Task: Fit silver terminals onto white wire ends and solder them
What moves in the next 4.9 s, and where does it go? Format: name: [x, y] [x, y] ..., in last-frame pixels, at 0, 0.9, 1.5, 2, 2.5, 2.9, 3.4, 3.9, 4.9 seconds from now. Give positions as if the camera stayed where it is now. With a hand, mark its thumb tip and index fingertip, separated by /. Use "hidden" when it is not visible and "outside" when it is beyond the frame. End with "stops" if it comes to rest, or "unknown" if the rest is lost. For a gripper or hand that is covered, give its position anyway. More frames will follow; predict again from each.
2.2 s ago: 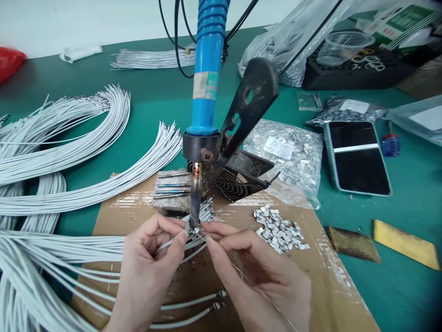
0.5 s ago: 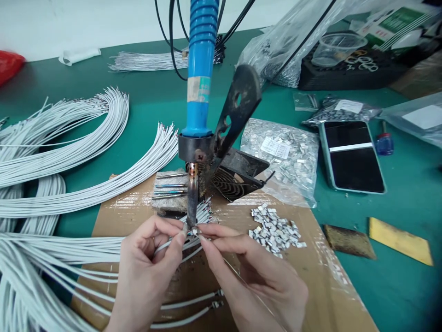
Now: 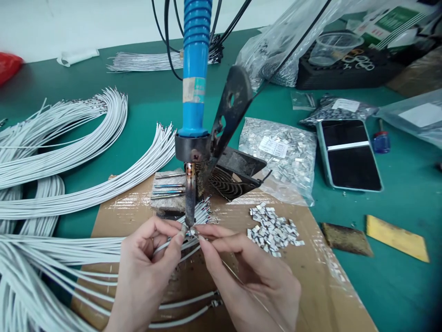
thin solder wire: [235, 275] [255, 328] hidden hidden [320, 330] [254, 310] [246, 312] [251, 320] hidden
white wire: [161, 247] [167, 324] [185, 305] [179, 293] hidden hidden hidden hidden hidden
white wire: hidden [184, 268] [184, 268] [179, 278] [178, 289] [176, 303] [180, 303] [184, 313] [185, 310]
silver terminal: [193, 232] [202, 296] [204, 291] [213, 275] hidden hidden hidden hidden hidden
silver terminal: hidden hidden hidden hidden [257, 260] [208, 273] [199, 285] [200, 290] [200, 279]
left hand: [188, 232]/[181, 241] [195, 297]/[189, 308] [183, 303]/[181, 316] [139, 302]/[139, 302] unknown
right hand: [204, 240]/[205, 256] [209, 281]/[211, 304] [344, 277]/[273, 242] [302, 260]/[275, 259] [265, 272]/[266, 274] [216, 284]/[209, 289] [202, 292]/[191, 296] [201, 298]/[196, 305] [210, 288]/[199, 291]

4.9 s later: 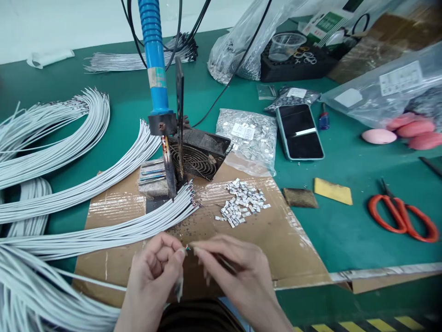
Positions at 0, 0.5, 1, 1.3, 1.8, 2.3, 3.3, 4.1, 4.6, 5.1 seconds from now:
red-handled scissors: [399, 215] [399, 215] [389, 229] outside outside outside outside stops
white wire: [173, 258] [155, 292] outside outside outside outside outside outside outside outside
silver terminal: [189, 247] [210, 237] stops
right hand: [196, 248]/[187, 251] [408, 203]/[349, 212] [361, 221]/[373, 232] [207, 313]/outside [185, 307]/outside [191, 303]/outside [195, 297]/outside [197, 300]/outside stops

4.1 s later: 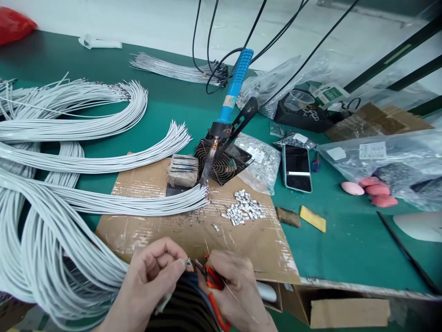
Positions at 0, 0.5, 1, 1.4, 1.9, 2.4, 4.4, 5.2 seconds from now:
red-handled scissors: [212, 284] [212, 283] [213, 284] [214, 283] [216, 285] [216, 284] [369, 232] [369, 232]
thin solder wire: [230, 290] [229, 288] [230, 288] [231, 291] [232, 293] [232, 293] hidden [231, 251]
white wire: [174, 268] [175, 267] [176, 269] [178, 269] [179, 269] [179, 267] [180, 240] [188, 249]
left hand: [194, 254]/[186, 271] [194, 251]/[186, 269] [196, 255]/[187, 270] [199, 254]/[189, 271] [202, 256]/[189, 273] [198, 254]/[188, 271] [205, 221]/[193, 236] [197, 237]/[201, 239]
right hand: [206, 266]/[221, 290] [205, 265]/[222, 290] [207, 266]/[224, 289] [207, 263]/[221, 289] [210, 271]/[227, 293] [210, 267]/[225, 295] [315, 229]/[304, 238] [205, 232]/[201, 242]

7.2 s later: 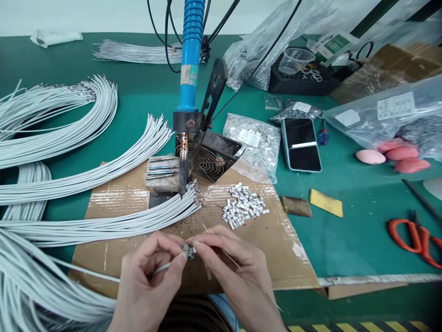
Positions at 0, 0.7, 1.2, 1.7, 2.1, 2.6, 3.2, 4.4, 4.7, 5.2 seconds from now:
thin solder wire: [229, 257] [230, 258] [229, 250] [227, 247] [226, 240] [225, 235] [220, 227] [221, 218] stops
white wire: [163, 267] [166, 260] [162, 245] [163, 234] [163, 230] [163, 225] [162, 220] [161, 212] stops
silver terminal: [192, 249] [192, 247] [190, 228] [186, 218] [186, 214] [185, 209] [184, 204] [185, 199] stops
left hand: [191, 254]/[182, 260] [189, 247]/[185, 258] [183, 232]/[180, 239] [180, 221]/[178, 227] [178, 215]/[179, 226] [180, 213]/[178, 221] [175, 206]/[177, 217] [175, 199]/[176, 207] stops
right hand: [194, 242]/[186, 242] [196, 240]/[186, 237] [224, 228]/[227, 252] [203, 225]/[208, 240] [200, 221]/[208, 234] [199, 215]/[206, 230] [197, 208]/[206, 226] [198, 200]/[205, 217] stops

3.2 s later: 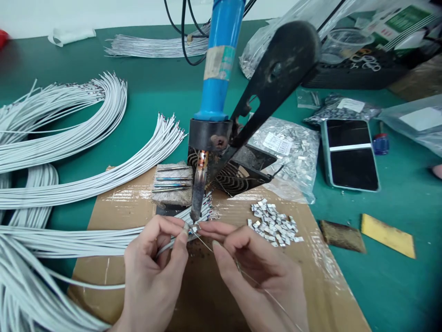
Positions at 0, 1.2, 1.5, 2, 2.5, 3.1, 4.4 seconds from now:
thin solder wire: [243, 271] [245, 260] [245, 261] [245, 262] [245, 261] [244, 261] [247, 265]
white wire: [167, 246] [167, 237] stops
left hand: [184, 230]/[185, 244] [183, 220]/[185, 232] [183, 220]/[186, 232] [183, 221]/[185, 232] [183, 220]/[186, 231] [183, 219]/[186, 230] [191, 224]/[187, 234]
right hand: [212, 238]/[223, 265] [214, 229]/[222, 253] [215, 228]/[223, 254] [215, 230]/[223, 256] [214, 230]/[223, 254] [214, 228]/[221, 254] [210, 230]/[219, 254]

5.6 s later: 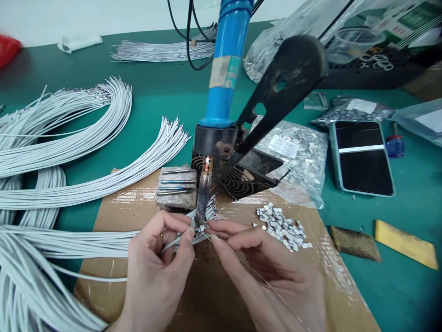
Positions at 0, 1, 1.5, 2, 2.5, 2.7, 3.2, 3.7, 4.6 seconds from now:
thin solder wire: [256, 273] [256, 273] [255, 273] [252, 275] [253, 275] [253, 273] [253, 273] [286, 308] outside
white wire: [171, 244] [171, 243] [170, 245] [170, 246] [170, 245] [170, 246] [171, 246] [171, 252] outside
silver terminal: [202, 228] [202, 227] [202, 229] [202, 229] [201, 228] [202, 228] [202, 228] [202, 233] [210, 313]
left hand: [197, 229]/[192, 240] [191, 226]/[190, 239] [189, 230]/[190, 242] [191, 229]/[190, 242] [190, 230]/[191, 243] [193, 231]/[191, 241] [194, 233]/[192, 241] [190, 232]/[191, 246] [206, 325]/[199, 330]
right hand: [213, 235]/[222, 257] [214, 235]/[221, 255] [211, 238]/[218, 256] [211, 239]/[214, 251] [210, 237]/[215, 253] [211, 236]/[214, 251] [212, 236]/[216, 251] [226, 231]/[227, 244] [218, 296]/[223, 324]

